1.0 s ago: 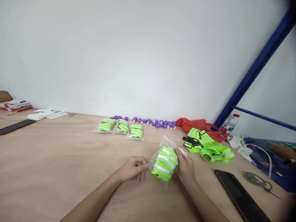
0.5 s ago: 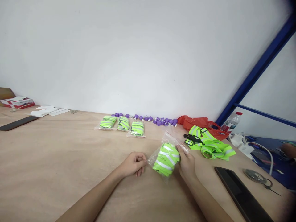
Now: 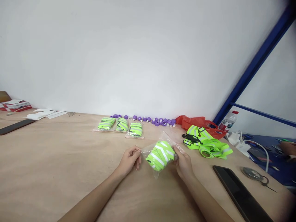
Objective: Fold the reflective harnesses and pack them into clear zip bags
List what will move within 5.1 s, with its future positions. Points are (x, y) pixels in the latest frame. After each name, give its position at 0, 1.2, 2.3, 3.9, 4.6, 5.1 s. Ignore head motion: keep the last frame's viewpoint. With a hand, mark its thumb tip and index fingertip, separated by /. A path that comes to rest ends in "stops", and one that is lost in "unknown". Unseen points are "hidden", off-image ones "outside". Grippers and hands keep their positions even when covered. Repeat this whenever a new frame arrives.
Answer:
clear zip bag with folded neon harness: (161, 155) (165, 143) (154, 138) (153, 132) stops
neon green reflective harness with black buckles: (205, 142) (205, 142) (205, 142) (207, 144) (230, 94) (143, 172)
left hand: (143, 150)/(141, 155) (149, 158)/(146, 161) (145, 159)/(148, 156) (146, 159)/(149, 160) (147, 155)/(149, 157) (141, 154)/(147, 160)
right hand: (172, 146)/(172, 147) (178, 146)/(179, 145) (154, 152)/(153, 143) (188, 145)/(193, 145) (259, 63)/(242, 62) (163, 133)/(163, 126)

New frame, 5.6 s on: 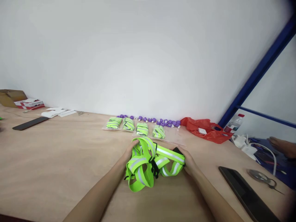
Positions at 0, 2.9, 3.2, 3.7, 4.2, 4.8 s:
neon green reflective harness with black buckles: (151, 163) (152, 161) (157, 160) stops
right hand: (177, 144)/(171, 150) (188, 151)/(187, 150) (187, 152)/(186, 150) (187, 151)/(186, 151) (188, 152)/(195, 160) (168, 154)/(164, 151)

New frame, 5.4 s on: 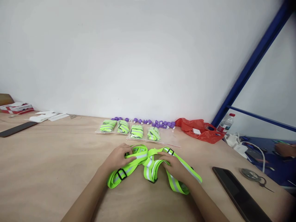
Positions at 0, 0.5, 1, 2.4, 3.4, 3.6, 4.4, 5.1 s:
neon green reflective harness with black buckles: (150, 163) (150, 157) (149, 160) (145, 158) (150, 159) (152, 160) (156, 170) (158, 170)
left hand: (137, 156)/(132, 158) (123, 138)/(121, 145) (124, 138)/(122, 144) (100, 133)/(100, 140) (136, 150)/(142, 145) (146, 159)/(152, 154) (152, 188)/(159, 171) (151, 176)/(157, 167)
right hand: (164, 163)/(157, 161) (171, 151)/(166, 151) (160, 163)/(170, 173) (168, 165)/(177, 166) (165, 154)/(176, 163) (165, 155)/(176, 164) (161, 157)/(160, 148) (166, 157)/(160, 154)

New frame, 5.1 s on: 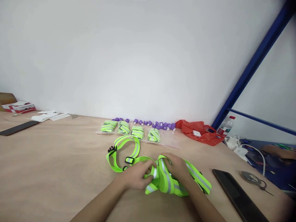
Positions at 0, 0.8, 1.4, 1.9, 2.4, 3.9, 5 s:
neon green reflective harness with black buckles: (158, 171) (157, 167) (154, 158) (152, 158) (150, 156) (153, 150) (152, 177)
left hand: (151, 177)/(157, 168) (148, 173)/(150, 158) (131, 149)/(135, 145) (121, 144)/(124, 144) (117, 140)/(119, 137) (108, 121)/(107, 109) (51, 81)/(43, 73)
right hand: (166, 159)/(160, 155) (177, 155)/(172, 145) (179, 157)/(175, 144) (175, 156)/(172, 146) (171, 155)/(168, 150) (188, 136)/(184, 129) (218, 129)/(233, 138)

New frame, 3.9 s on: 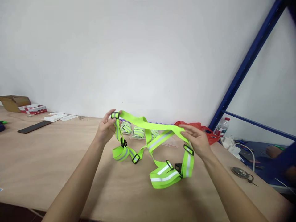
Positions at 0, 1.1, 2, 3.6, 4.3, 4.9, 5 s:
neon green reflective harness with black buckles: (152, 143) (150, 155) (149, 172) (147, 163) (144, 191) (151, 177) (151, 176)
left hand: (116, 119)/(115, 110) (86, 91)/(81, 86) (96, 126)/(97, 128) (93, 111)/(94, 110) (111, 121)/(113, 116) (118, 136)/(121, 136) (120, 136)/(122, 135)
right hand: (180, 132)/(178, 127) (198, 124)/(212, 132) unknown

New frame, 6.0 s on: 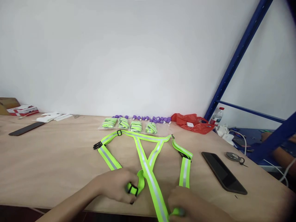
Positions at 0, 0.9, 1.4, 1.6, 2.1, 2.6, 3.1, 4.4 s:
neon green reflective harness with black buckles: (148, 170) (153, 137) (144, 147) (147, 142) (150, 137) (150, 137) (147, 153) (146, 154)
left hand: (132, 203)/(133, 196) (97, 114)/(103, 114) (99, 96)/(97, 101) (102, 93)/(97, 100) (100, 84)/(95, 76) (117, 91)/(112, 67) (135, 134)/(136, 122) (116, 181)/(124, 172)
right hand: (168, 216)/(176, 217) (223, 136)/(197, 124) (192, 126)/(189, 131) (202, 122)/(198, 118) (232, 95)/(226, 93) (193, 95)/(198, 91) (163, 124)/(162, 122) (195, 182)/(175, 165)

